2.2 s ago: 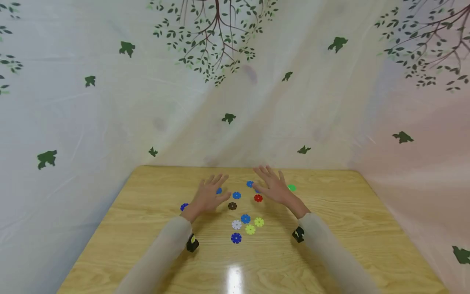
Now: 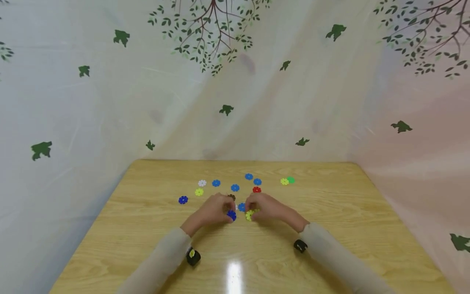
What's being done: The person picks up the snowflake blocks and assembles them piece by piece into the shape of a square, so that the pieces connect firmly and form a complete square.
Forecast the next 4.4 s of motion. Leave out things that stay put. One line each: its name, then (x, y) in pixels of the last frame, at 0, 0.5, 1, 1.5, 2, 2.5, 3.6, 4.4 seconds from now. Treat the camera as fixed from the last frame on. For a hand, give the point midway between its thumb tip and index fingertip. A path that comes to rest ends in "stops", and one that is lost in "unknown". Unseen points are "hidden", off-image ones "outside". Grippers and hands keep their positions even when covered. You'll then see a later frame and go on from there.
dark blue snowflake block: (231, 216) (235, 199) (235, 189) (233, 190) (236, 192) (237, 189) (223, 183) (224, 183)
yellow snowflake block: (250, 215) (244, 196) (241, 187) (238, 189) (238, 190) (240, 185) (231, 182) (234, 183)
left hand: (235, 218) (237, 198) (236, 185) (235, 186) (239, 188) (240, 184) (231, 183) (232, 183)
right hand: (249, 216) (245, 196) (242, 186) (240, 189) (241, 191) (243, 186) (241, 207) (243, 209)

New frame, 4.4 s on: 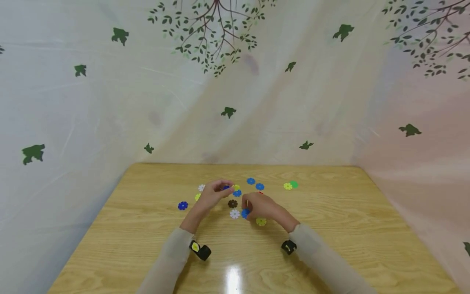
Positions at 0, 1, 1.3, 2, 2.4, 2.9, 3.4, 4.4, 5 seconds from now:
dark blue snowflake block: (226, 187) (226, 189) hidden hidden hidden (228, 186) (225, 188) (215, 184) (211, 184)
yellow snowflake block: (236, 188) (237, 188) (237, 187) (238, 188) (237, 188) (237, 186) (232, 187) (222, 182) (218, 182)
light blue snowflake block: (245, 213) (245, 186) (245, 185) (245, 186) (243, 185) (243, 184) (239, 186) (229, 180) (225, 181)
left hand: (235, 187) (235, 188) (235, 187) (236, 188) (235, 188) (236, 185) (238, 186) (231, 179) (227, 179)
right hand: (246, 214) (246, 183) (247, 183) (246, 183) (245, 184) (245, 183) (243, 186) (238, 190) (233, 214)

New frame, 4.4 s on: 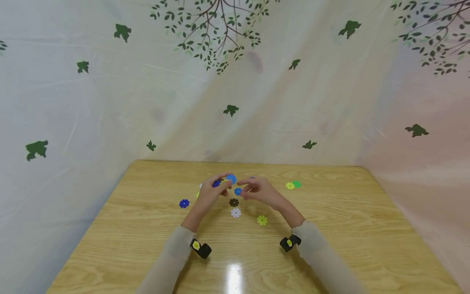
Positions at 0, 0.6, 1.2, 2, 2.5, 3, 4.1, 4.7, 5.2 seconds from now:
light blue snowflake block: (231, 179) (227, 180) (227, 181) (230, 186) (230, 186) (233, 186) (235, 186) (235, 187) (231, 188)
white snowflake block: (236, 212) (236, 212) (239, 216) (240, 185) (240, 184) (241, 184) (242, 182) (241, 183) (238, 186)
left hand: (233, 178) (229, 177) (229, 179) (232, 184) (232, 184) (235, 184) (239, 184) stops
right hand: (240, 189) (235, 213) (238, 213) (243, 184) (242, 183) (244, 182) (245, 179) (245, 180) (242, 183)

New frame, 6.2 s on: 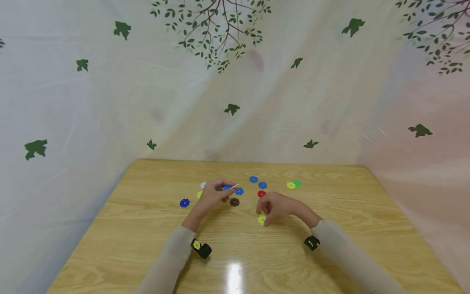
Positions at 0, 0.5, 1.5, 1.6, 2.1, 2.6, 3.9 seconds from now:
yellow snowflake block: (262, 219) (256, 208) (242, 181) (242, 182) (243, 179) (240, 180) (230, 178)
left hand: (236, 188) (235, 184) (236, 184) (235, 183) (238, 180) (237, 181) (229, 176)
right hand: (262, 220) (257, 208) (244, 178) (244, 178) (245, 175) (243, 176) (239, 195)

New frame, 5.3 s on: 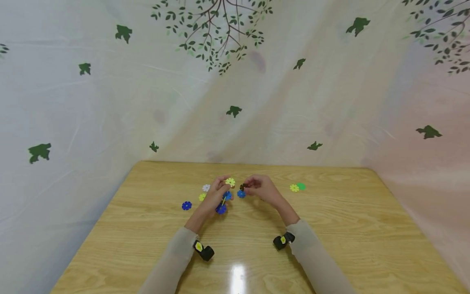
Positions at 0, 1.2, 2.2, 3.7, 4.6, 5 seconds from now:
dark blue snowflake block: (221, 210) (223, 209) (230, 215) (236, 226) stops
yellow snowflake block: (224, 203) (226, 202) (233, 208) (236, 218) stops
light blue snowflake block: (228, 196) (230, 196) (234, 200) (236, 211) stops
yellow snowflake block: (230, 182) (235, 182) (236, 186) (234, 194) stops
red snowflake block: hidden hidden hidden (264, 197) (250, 192) (250, 192)
left hand: (230, 180) (235, 180) (239, 185) (243, 193) stops
right hand: (244, 187) (243, 186) (244, 188) (265, 197) (251, 190) (250, 190)

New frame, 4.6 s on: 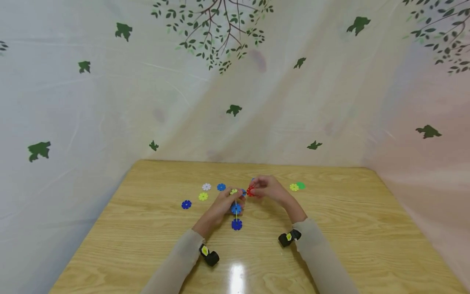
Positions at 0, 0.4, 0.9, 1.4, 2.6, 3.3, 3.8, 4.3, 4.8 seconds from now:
red snowflake block: (250, 191) (250, 191) (249, 192) (248, 192) (237, 188) (239, 189) stops

